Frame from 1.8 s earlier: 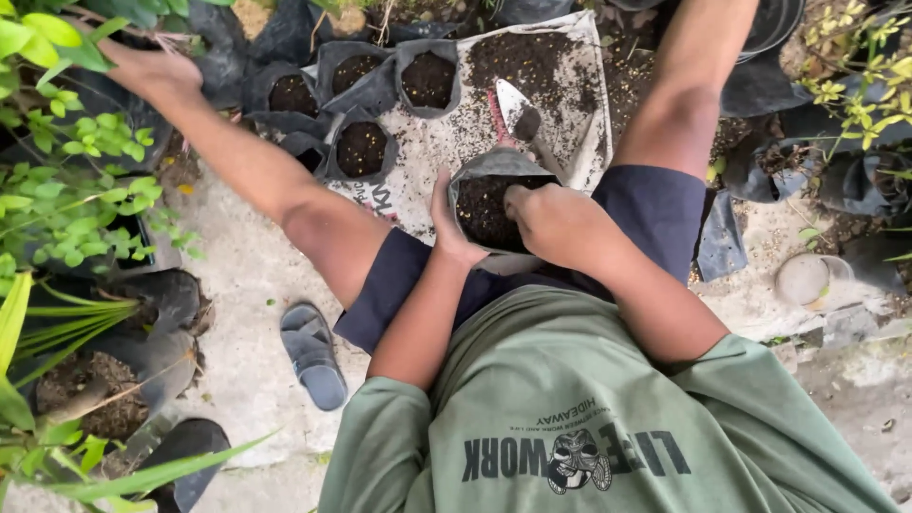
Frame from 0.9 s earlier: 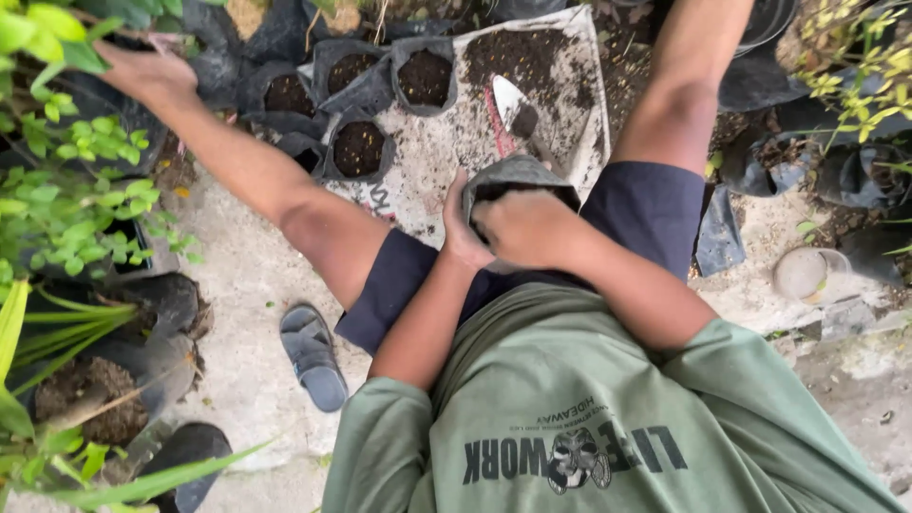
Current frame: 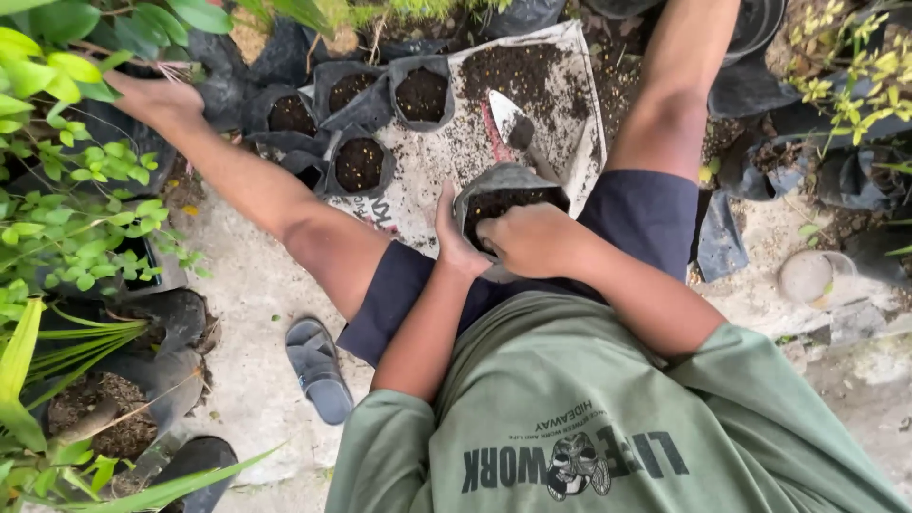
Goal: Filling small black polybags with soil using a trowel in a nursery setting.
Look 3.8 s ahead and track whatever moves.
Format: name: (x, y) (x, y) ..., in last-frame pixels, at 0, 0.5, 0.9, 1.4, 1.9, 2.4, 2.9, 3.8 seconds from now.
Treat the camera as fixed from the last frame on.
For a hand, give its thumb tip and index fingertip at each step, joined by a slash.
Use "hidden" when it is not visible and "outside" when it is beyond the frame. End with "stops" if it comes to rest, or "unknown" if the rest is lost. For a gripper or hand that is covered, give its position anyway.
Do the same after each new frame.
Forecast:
black polybag with soil: (507, 212) (499, 206) (470, 189) (403, 184) (423, 191) stops
metal hand trowel: (519, 131) (519, 131) (519, 131) (523, 132) (519, 132) (581, 126) (551, 131) (587, 135)
left hand: (446, 172)/(503, 169) (438, 174)/(485, 168) (406, 166)/(440, 154) (337, 169)/(370, 153) (360, 158)/(405, 146) (371, 170)/(406, 158) stops
right hand: (495, 234)/(501, 238) (501, 219)/(507, 224) (535, 163)/(535, 180) (531, 171)/(534, 165) (526, 171)/(534, 166) (556, 164)/(562, 161) (538, 171)/(550, 166) (558, 176)/(564, 170)

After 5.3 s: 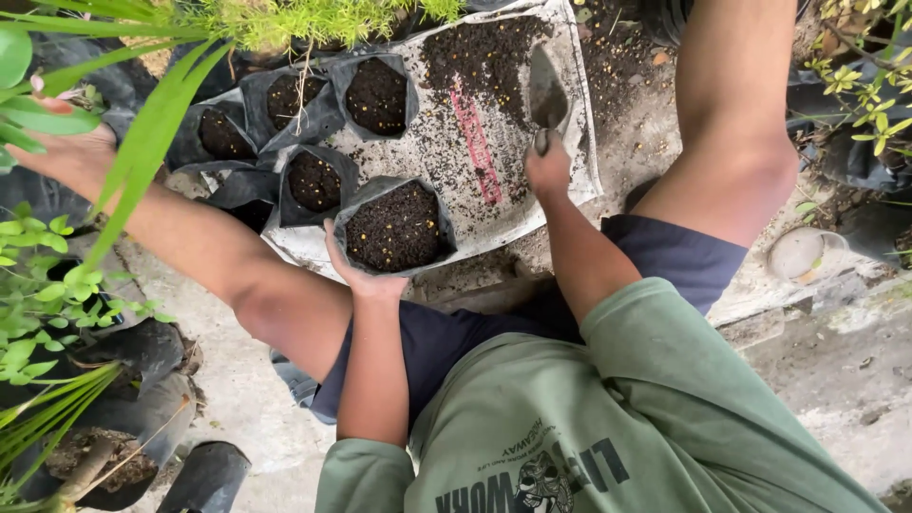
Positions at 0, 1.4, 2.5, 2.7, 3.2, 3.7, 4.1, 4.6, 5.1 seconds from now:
black polybag with soil: (393, 227) (387, 232) (401, 188) (409, 199) (423, 237) (436, 274) (456, 277) (470, 233) (473, 230)
metal hand trowel: (546, 100) (529, 116) (468, 144) (478, 134) (492, 107) (472, 192) stops
left hand: (321, 215)/(362, 193) (314, 226)/(351, 200) (334, 186)/(367, 159) (336, 196)/(375, 166) (344, 233)/(390, 198) (359, 250)/(407, 208) (390, 244)/(430, 211) (405, 225)/(442, 204) (417, 222)/(447, 205)
right hand: (529, 149)/(536, 136) (546, 136)/(553, 127) (527, 169)/(534, 157) (525, 172)/(535, 169) (495, 153)/(508, 131) (472, 251)/(483, 239) (495, 294)/(492, 281) (460, 287)/(485, 300) (465, 289)/(471, 281)

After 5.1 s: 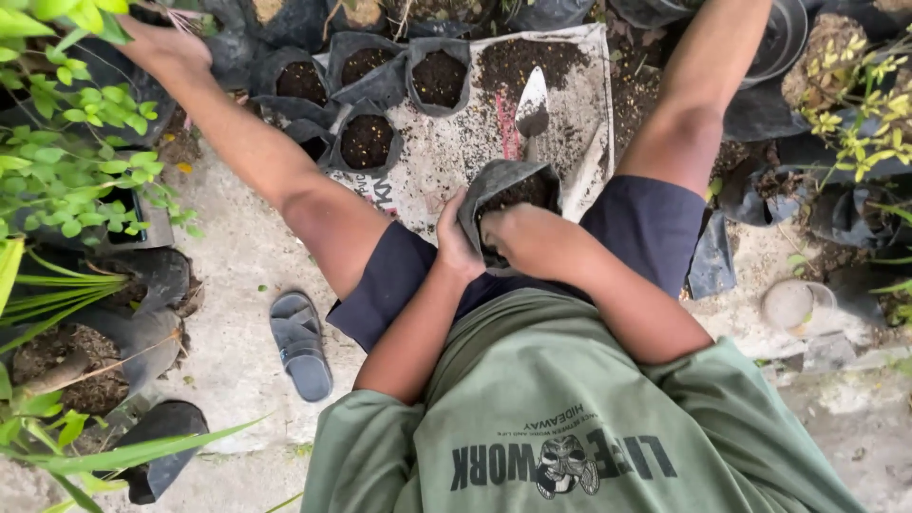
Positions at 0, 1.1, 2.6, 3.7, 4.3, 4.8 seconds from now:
black polybag with soil: (509, 204) (509, 205) (529, 218) stops
left hand: (462, 184)/(490, 179) (458, 183)/(493, 180) (476, 176)/(520, 181) (475, 174)/(491, 198) (471, 179)/(495, 191) (469, 192)/(500, 182)
right hand: (498, 238)/(503, 236) (498, 234)/(497, 228) (534, 158)/(537, 160) (504, 193)/(507, 207) (507, 190)/(509, 202) (550, 161)/(559, 160)

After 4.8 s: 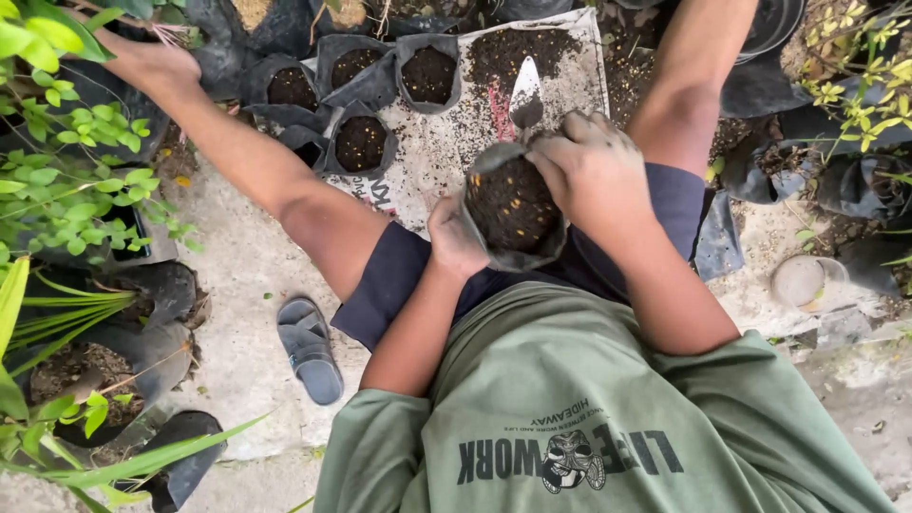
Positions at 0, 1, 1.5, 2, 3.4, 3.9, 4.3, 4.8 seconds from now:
left hand: (456, 191)/(487, 179) (465, 173)/(487, 165) (466, 184)/(493, 179) (458, 180)/(488, 175) (459, 188)/(479, 199) (457, 180)/(482, 188) (458, 178)/(491, 173) (457, 187)/(487, 179)
right hand: (531, 155)/(541, 154) (488, 253)/(513, 254) (480, 224)/(488, 236) (481, 214)/(484, 229) (484, 204)/(487, 217) (476, 231)/(494, 232) (483, 247)/(505, 245) (480, 247)/(499, 260)

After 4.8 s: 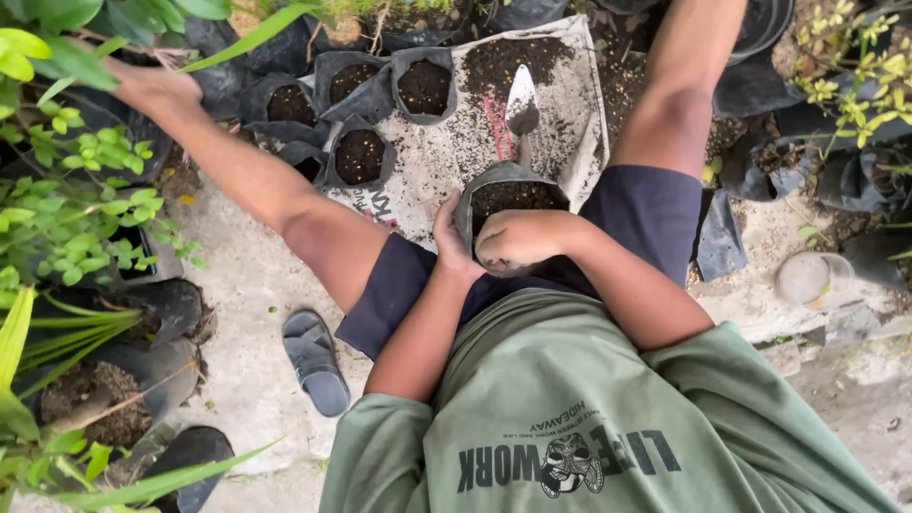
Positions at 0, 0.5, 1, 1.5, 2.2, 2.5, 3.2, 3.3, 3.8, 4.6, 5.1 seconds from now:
black polybag with soil: (510, 209) (481, 192) (507, 226) (504, 209) (510, 216) (502, 213) (507, 217) (511, 217) (502, 209) (498, 208) (502, 218)
left hand: (454, 190)/(483, 181) (423, 178)/(455, 164) (456, 181)/(495, 176) (457, 188)/(480, 182) (453, 184)/(472, 210) (444, 191)/(466, 196) (449, 178)/(473, 202) (452, 182)/(473, 203) (444, 170)/(474, 182) (439, 167)/(456, 200) (444, 185)/(461, 202)
right hand: (478, 249)/(497, 261) (529, 177)/(545, 160) (513, 176)/(519, 177) (486, 249)/(500, 260) (482, 193)/(478, 208) (483, 219)/(486, 237) (487, 206)/(484, 228) (489, 198)/(486, 222) (484, 216)/(486, 236) (468, 199)/(474, 226) (478, 209)/(474, 221)

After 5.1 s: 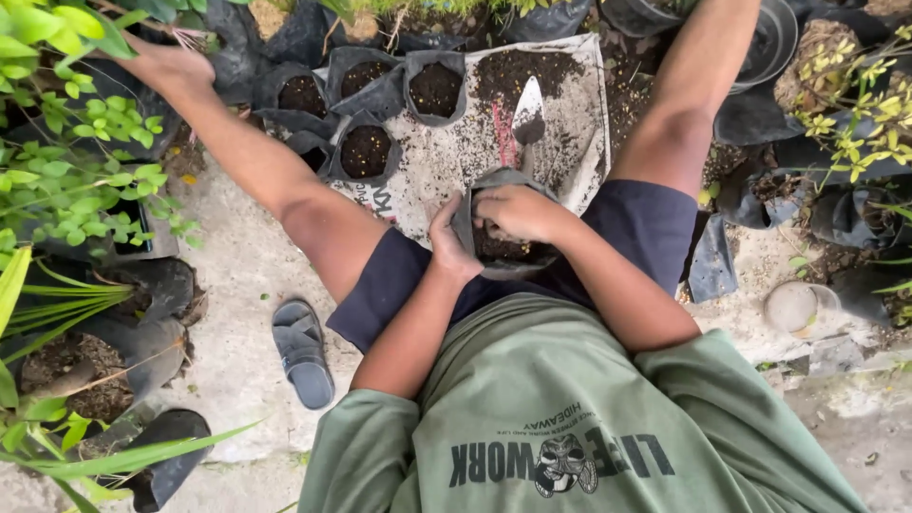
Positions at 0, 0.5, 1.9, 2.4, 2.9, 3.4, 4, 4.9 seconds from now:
black polybag with soil: (506, 225) (506, 223) (500, 217) (527, 233) (514, 221) stops
left hand: (451, 190)/(466, 207) (455, 188)/(473, 206) (448, 189)/(475, 181) (459, 185)/(518, 189) (447, 179)/(505, 179) (457, 192)/(489, 186) (458, 195)/(486, 188) (461, 188)/(478, 216)
right hand: (484, 214)/(479, 227) (485, 221)/(485, 236) (525, 201)/(535, 185) (513, 179)/(509, 179) (509, 261)/(520, 273) (494, 253)/(517, 273) (480, 238)/(490, 248) (490, 219)/(492, 237)

